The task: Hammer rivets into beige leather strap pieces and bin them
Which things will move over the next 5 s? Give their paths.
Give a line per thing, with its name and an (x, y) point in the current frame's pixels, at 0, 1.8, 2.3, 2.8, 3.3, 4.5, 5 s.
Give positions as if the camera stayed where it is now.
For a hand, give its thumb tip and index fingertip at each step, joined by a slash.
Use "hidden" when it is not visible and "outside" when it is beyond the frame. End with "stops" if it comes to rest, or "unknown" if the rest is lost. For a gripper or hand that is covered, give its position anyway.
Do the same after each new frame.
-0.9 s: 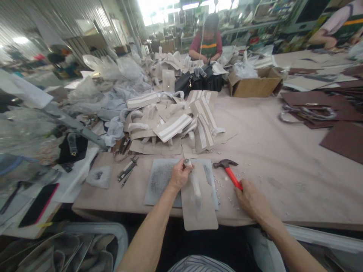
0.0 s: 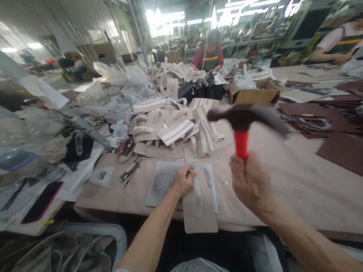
red-handled claw hammer: (242, 156) hidden hidden hidden (237, 189) (239, 198) (222, 178)
metal rivet punch: (192, 170) hidden (172, 178) (173, 177) (162, 175) (187, 168) (191, 170)
beige leather piece with strap: (200, 199) outside hidden hidden hidden hidden hidden
beige leather piece with strap: (176, 131) (176, 131) (176, 131) (175, 130) (196, 198) (196, 200) (196, 202)

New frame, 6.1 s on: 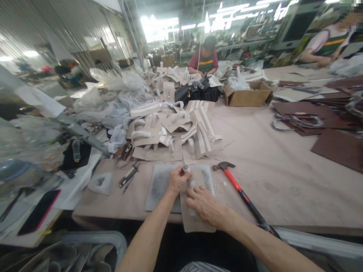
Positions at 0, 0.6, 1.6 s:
metal rivet punch: (185, 169) (181, 170) (188, 176)
beige leather piece with strap: (197, 201) (196, 210) (195, 208)
left hand: (191, 173)/(189, 170) (188, 173)/(186, 169) (192, 181)/(192, 178)
right hand: (196, 203)/(190, 202) (190, 198)/(190, 188) (232, 195)/(234, 196)

